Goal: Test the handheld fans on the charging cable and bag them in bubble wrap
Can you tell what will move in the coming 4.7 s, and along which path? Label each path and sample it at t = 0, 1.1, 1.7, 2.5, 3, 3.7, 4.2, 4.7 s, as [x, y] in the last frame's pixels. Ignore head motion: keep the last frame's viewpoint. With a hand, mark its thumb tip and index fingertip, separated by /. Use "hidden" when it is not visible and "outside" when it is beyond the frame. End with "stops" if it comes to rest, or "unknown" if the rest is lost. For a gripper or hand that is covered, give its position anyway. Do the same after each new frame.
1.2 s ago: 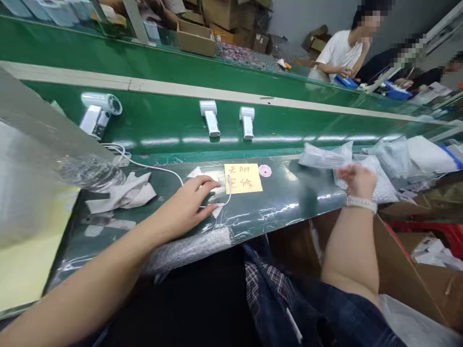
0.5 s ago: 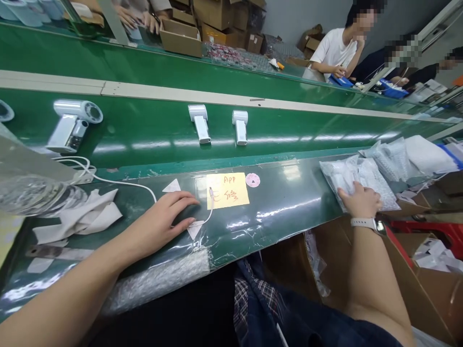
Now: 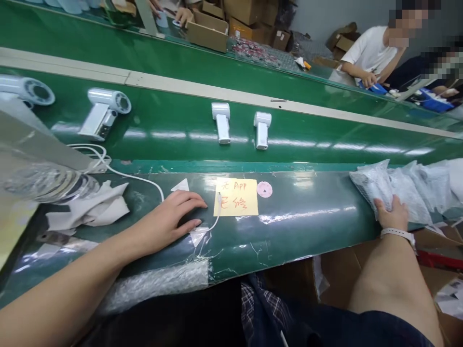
light blue handheld fan: [103, 111] [206, 173] [183, 166] [183, 167] [187, 181] [204, 170] [215, 179] [209, 173]
light blue handheld fan: [22, 96] [155, 197] [145, 175] [143, 168] [123, 174] [204, 184] [194, 193] [203, 189]
white charging cable: [157, 188] [157, 188] [174, 252] [165, 265] [160, 265] [160, 251] stops
left hand: [203, 221]/[206, 209] [107, 179]/[170, 172] outside/[135, 193] outside/[120, 197] outside/[125, 218] [119, 204]/[168, 196] [171, 236]/[178, 203] [170, 228]/[174, 201]
right hand: [376, 199]/[394, 197] [164, 231]/[180, 196] [147, 261]/[164, 251] [145, 251]/[160, 257] [165, 234]/[170, 249] [199, 210]/[210, 183] [209, 214]/[208, 200] [207, 213]/[207, 199]

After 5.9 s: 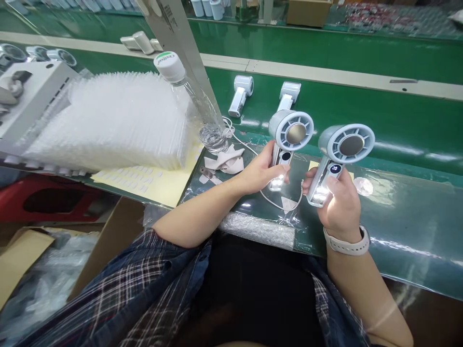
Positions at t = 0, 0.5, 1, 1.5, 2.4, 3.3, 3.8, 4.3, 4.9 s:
light blue handheld fan: [287, 147] [283, 145] [299, 159] [297, 159] [293, 158] [303, 162] [296, 185] [283, 169] [217, 172]
light blue handheld fan: [337, 160] [340, 156] [341, 169] [341, 161] [339, 174] [340, 175] [343, 197] [349, 193] outside
left hand: [296, 167]/[287, 153] [288, 151]/[277, 147] [292, 167]/[286, 159] unknown
right hand: [324, 174]/[321, 170] [324, 177]/[320, 169] [354, 173]/[323, 166] [321, 176]/[333, 167] [351, 173]/[325, 177] [345, 171]/[331, 165] [305, 205]/[331, 178] [318, 195]/[347, 170] outside

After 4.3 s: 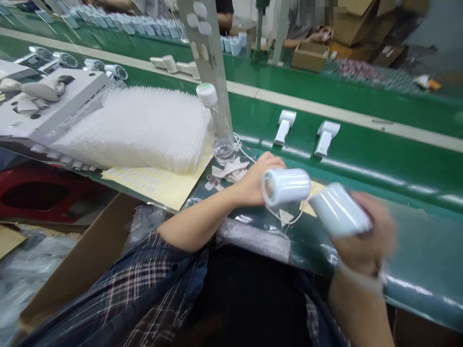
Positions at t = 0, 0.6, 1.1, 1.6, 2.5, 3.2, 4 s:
light blue handheld fan: [285, 186] [240, 180] [268, 179] [279, 179] [289, 176] [289, 176] hidden
light blue handheld fan: [340, 211] [431, 248] [310, 190] [314, 191] [330, 200] [326, 194] [288, 183]
left hand: [296, 207]/[290, 190] [272, 168]/[261, 162] [258, 163]/[284, 171] [280, 184]/[285, 181] [203, 152]/[195, 155] [288, 189]/[294, 192] [296, 220]/[332, 219]
right hand: [314, 211]/[338, 191] [451, 265]/[450, 247] [297, 204]/[299, 188] [312, 205]/[306, 192] [327, 203]/[324, 193] [313, 208]/[319, 193] [292, 208]/[294, 206]

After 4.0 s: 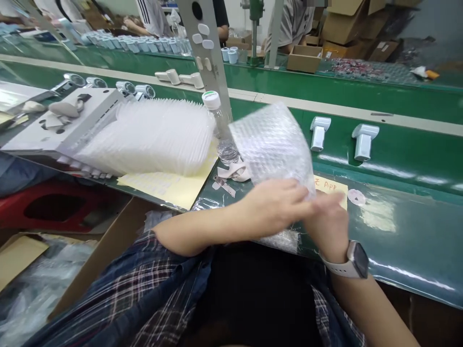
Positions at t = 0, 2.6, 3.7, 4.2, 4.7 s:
light blue handheld fan: hidden [293, 171] [288, 192] [296, 178] [317, 178]
bubble wrap bag: hidden [204, 123] [247, 153] [268, 141] [303, 131]
left hand: [301, 204]/[335, 200] [216, 111]/[203, 113] [283, 168]/[296, 163] [292, 184]/[304, 178] [306, 179]/[303, 158]
right hand: [296, 196]/[299, 196] [288, 186]/[308, 173] [290, 201]/[294, 191] [291, 197]/[296, 201] [326, 192]/[321, 203]

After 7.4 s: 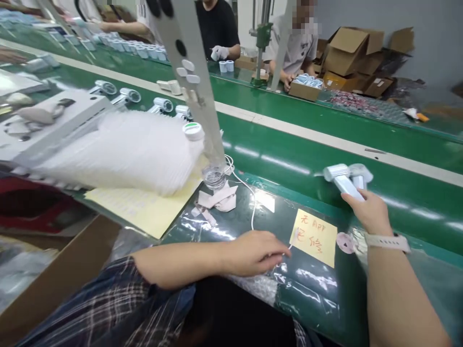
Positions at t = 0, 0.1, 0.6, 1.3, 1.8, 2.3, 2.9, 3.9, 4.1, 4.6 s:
light blue handheld fan: [360, 178] [328, 176] [280, 202] [264, 193] [260, 192] [264, 197] [295, 193] [312, 209] [311, 211] [305, 214]
light blue handheld fan: [344, 180] [319, 183] [257, 198] [245, 194] [241, 198] [241, 207] hidden [269, 205] [269, 205] [268, 197]
white charging cable: [253, 212] [253, 212] [271, 264] [221, 280] [225, 276] [232, 267] [239, 195] stops
left hand: [282, 257]/[292, 253] [281, 241]/[291, 219] [246, 189]/[269, 207] [217, 189]/[253, 204] [209, 198]/[247, 209] [206, 218]/[248, 221] unknown
right hand: [343, 194]/[348, 194] [323, 204]/[326, 196] [295, 235]/[295, 240] [245, 254]/[246, 256] [246, 251]/[245, 260] [263, 245]/[259, 259] [279, 241]/[280, 215] [295, 231]/[294, 222] [293, 232]/[291, 224] [290, 231]/[289, 222]

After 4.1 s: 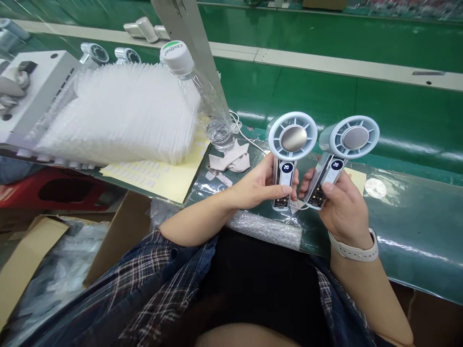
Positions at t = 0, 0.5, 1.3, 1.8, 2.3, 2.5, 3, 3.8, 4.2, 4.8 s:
light blue handheld fan: [340, 156] [330, 161] [329, 164] [330, 166] [330, 168] [324, 174] [318, 180] [301, 199] [299, 200] [303, 180]
light blue handheld fan: [289, 154] [285, 147] [285, 150] [287, 156] [288, 164] [279, 163] [277, 162] [287, 161] [288, 161] [269, 150]
left hand: [297, 192]/[289, 168] [294, 175]/[284, 160] [297, 175]/[284, 155] [282, 155]/[274, 157] [294, 185]/[293, 167] [291, 172]/[294, 170] [288, 165]/[293, 169] [307, 193]/[286, 164] [307, 195]/[284, 166] [279, 155]/[281, 154]
right hand: [320, 179]/[316, 173] [317, 179]/[312, 172] [317, 176]/[314, 175] [349, 164]/[313, 169] [342, 170]/[321, 165] [338, 175]/[314, 165] [332, 183]/[312, 168] [312, 188]/[313, 168] [302, 193]/[311, 168] [309, 180]/[304, 168]

